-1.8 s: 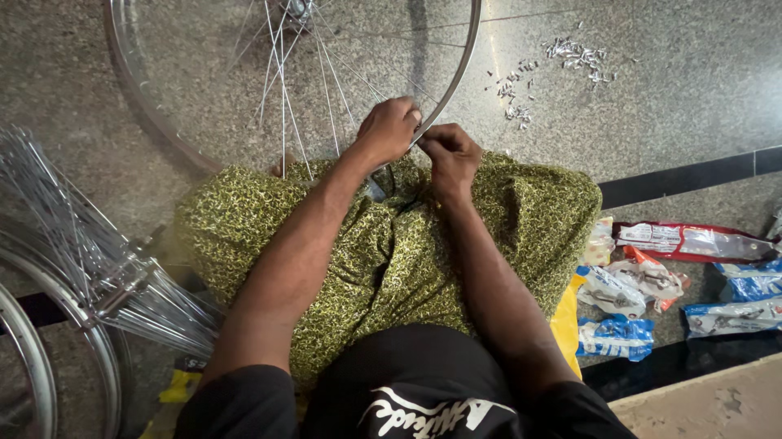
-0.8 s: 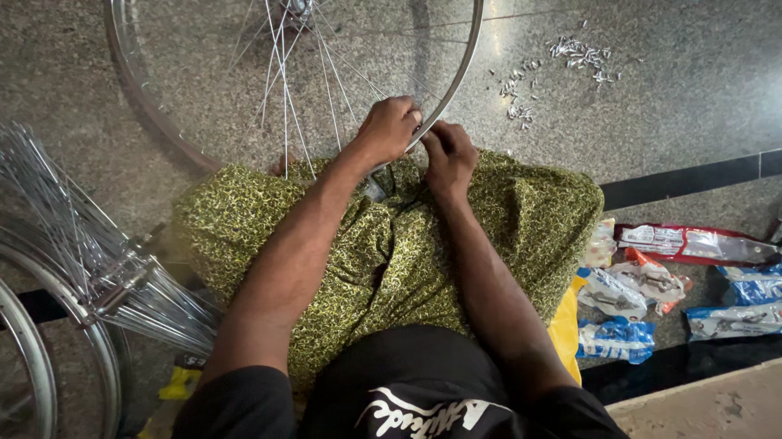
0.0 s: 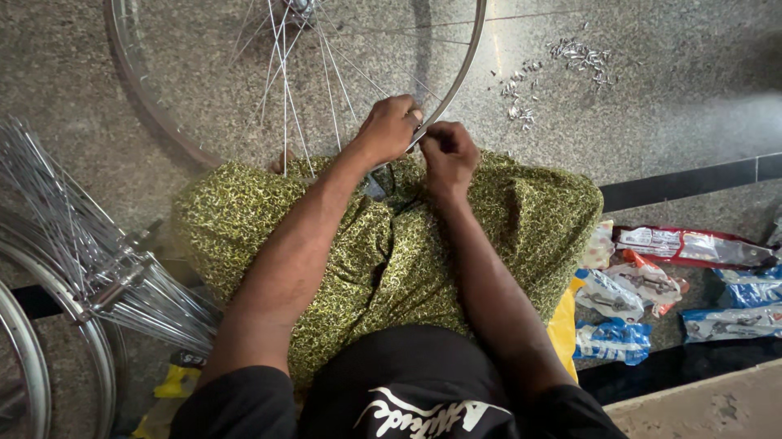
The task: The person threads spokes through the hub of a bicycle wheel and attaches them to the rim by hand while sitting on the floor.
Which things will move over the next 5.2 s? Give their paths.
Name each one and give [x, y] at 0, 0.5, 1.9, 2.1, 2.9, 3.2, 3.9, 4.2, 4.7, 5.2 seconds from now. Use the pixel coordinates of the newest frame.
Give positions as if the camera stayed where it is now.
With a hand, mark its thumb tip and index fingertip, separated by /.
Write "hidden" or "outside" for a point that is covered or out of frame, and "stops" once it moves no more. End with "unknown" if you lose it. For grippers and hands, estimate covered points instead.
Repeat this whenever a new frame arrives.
silver spoked bicycle wheel: [299, 12] [301, 14] [294, 9] [297, 2] outside outside outside outside outside [303, 5]
left hand: [420, 111]/[415, 115] [419, 111]/[416, 120] [412, 124]/[403, 132] [400, 131]/[392, 143] outside outside [329, 26]/[307, 21] [334, 46]/[337, 50] [366, 111]/[357, 112] [408, 118]/[399, 111]
right hand: [428, 137]/[432, 133] [422, 135]/[427, 131] [465, 118]/[463, 107] [459, 114]/[459, 106] [438, 115]/[441, 117] [424, 122]/[429, 124] [410, 131]/[417, 133] [408, 131]/[413, 134] [410, 128]/[410, 127] [424, 140]/[425, 134]

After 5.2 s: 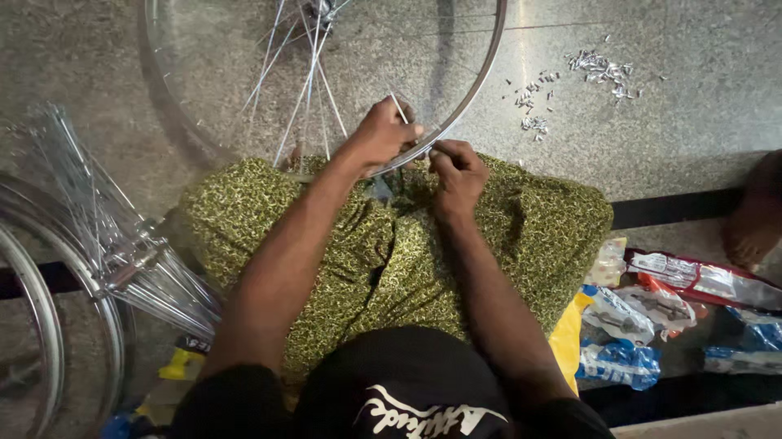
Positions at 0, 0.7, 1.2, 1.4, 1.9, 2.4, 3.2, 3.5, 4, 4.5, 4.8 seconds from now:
silver spoked bicycle wheel: [323, 15] [322, 19] [320, 14] [322, 13] [317, 7] [318, 10] [324, 10] [323, 7] [343, 14] outside outside
left hand: [420, 129]/[412, 121] [427, 123]/[416, 118] [430, 120]/[414, 116] [424, 127]/[409, 112] [440, 120]/[430, 132] [433, 122]/[423, 139] [432, 139]/[422, 146] [413, 145]/[395, 126] [435, 127]/[436, 121] [423, 119]/[419, 125] [434, 110]/[424, 116]
right hand: [435, 152]/[436, 146] [432, 150]/[439, 148] [431, 150]/[442, 142] [429, 148]/[440, 144] [439, 146]/[447, 141] [442, 143]/[445, 142] [483, 128]/[478, 126] [489, 128]/[493, 121] [414, 129]/[420, 111] [407, 163]/[405, 154] [381, 155]/[377, 135]

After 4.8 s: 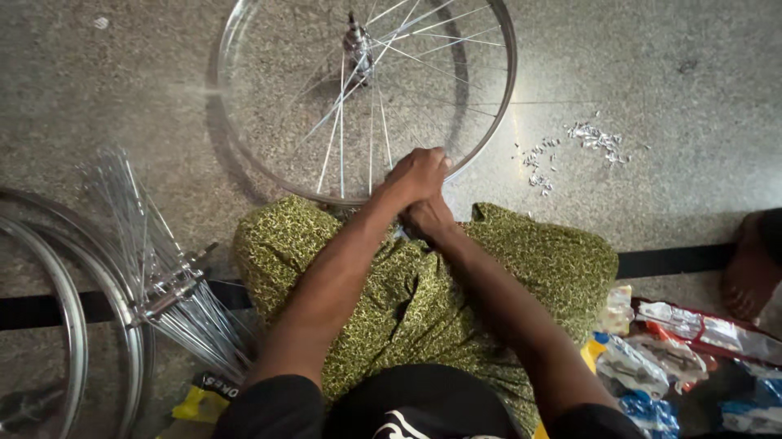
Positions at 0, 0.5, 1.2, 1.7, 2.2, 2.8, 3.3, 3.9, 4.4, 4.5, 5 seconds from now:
right hand: [401, 199]/[398, 182] [406, 228]/[391, 221] [430, 217]/[428, 207] [467, 201]/[467, 198] [461, 178]/[463, 174] [456, 182]/[461, 179] [458, 177]/[464, 173] [456, 177]/[462, 173] [454, 179]/[456, 177] stops

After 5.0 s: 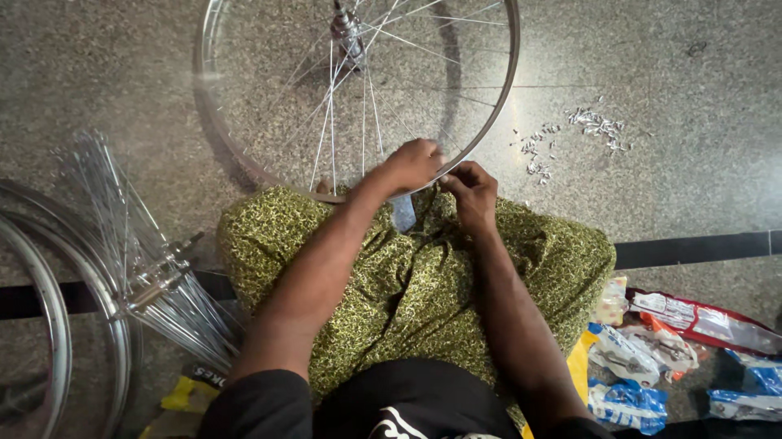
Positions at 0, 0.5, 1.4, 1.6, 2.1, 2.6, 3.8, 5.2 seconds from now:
silver spoked bicycle wheel: [352, 44] [355, 58] [359, 50] [354, 45] [359, 47] [372, 44] [369, 54] [358, 62]
left hand: [446, 159]/[436, 170] [442, 159]/[429, 167] [415, 176]/[405, 184] [391, 181]/[384, 170] [400, 44]/[381, 77] [387, 86]/[393, 96] [404, 183]/[401, 186] [436, 160]/[427, 156]
right hand: [445, 178]/[448, 175] [448, 187]/[448, 178] [519, 160]/[527, 155] [534, 152]/[537, 146] [541, 149]/[544, 137] [478, 138]/[478, 135] [513, 122]/[518, 117] [444, 183]/[450, 182]

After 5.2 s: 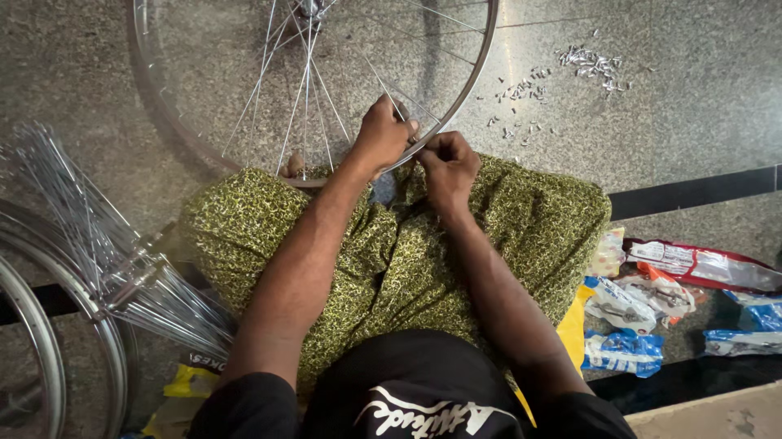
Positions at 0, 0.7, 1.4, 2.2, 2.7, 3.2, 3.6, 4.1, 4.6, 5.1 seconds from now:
silver spoked bicycle wheel: [312, 15] [313, 2] [300, 3] outside [310, 4] [304, 9] stops
left hand: [414, 125]/[404, 121] [413, 125]/[404, 109] [423, 112]/[408, 128] [421, 122]/[415, 125] [411, 119]/[402, 129] [428, 123]/[423, 127] [431, 122]/[423, 127] [431, 119]/[424, 127] [429, 121]/[422, 126] [418, 126]/[408, 141]
right hand: [424, 151]/[431, 150] [421, 146]/[432, 140] [428, 133]/[433, 129] [471, 131]/[463, 119] [464, 129]/[459, 121] [445, 148]/[444, 142] [435, 145]/[440, 143] [437, 141]/[444, 135] [436, 143]/[442, 138] [428, 147]/[430, 146]

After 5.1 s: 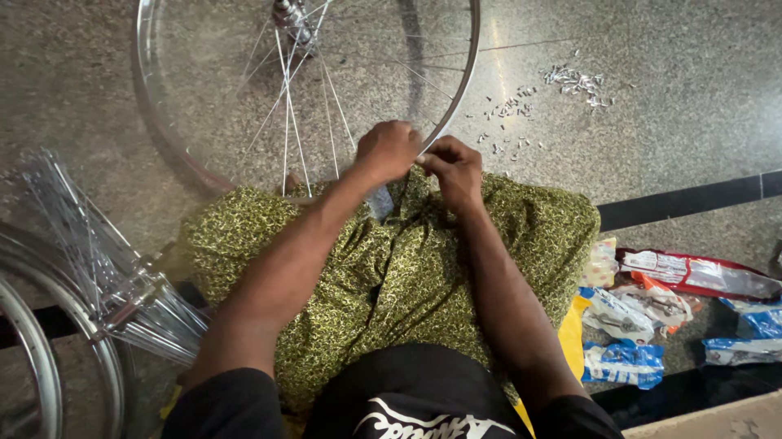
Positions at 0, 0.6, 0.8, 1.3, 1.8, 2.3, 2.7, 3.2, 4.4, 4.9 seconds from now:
silver spoked bicycle wheel: [301, 32] [304, 29] [303, 31] [302, 25] [299, 23] [305, 22] [306, 14] [310, 6] outside [295, 11]
left hand: [413, 136]/[404, 151] [418, 136]/[418, 136] [422, 140]/[415, 140] [419, 129]/[412, 136] [421, 130]/[416, 131] [422, 127]/[412, 141] [421, 126]/[414, 142] [432, 131]/[430, 132] [436, 120]/[422, 125] [432, 112]/[423, 132]
right hand: [424, 156]/[426, 155] [426, 155]/[429, 150] [427, 156]/[430, 149] [425, 152]/[428, 149] [422, 149]/[427, 143] [427, 152]/[433, 149] [427, 150]/[431, 146] [429, 150]/[434, 149] [435, 142]/[438, 142] [432, 135]/[437, 137]

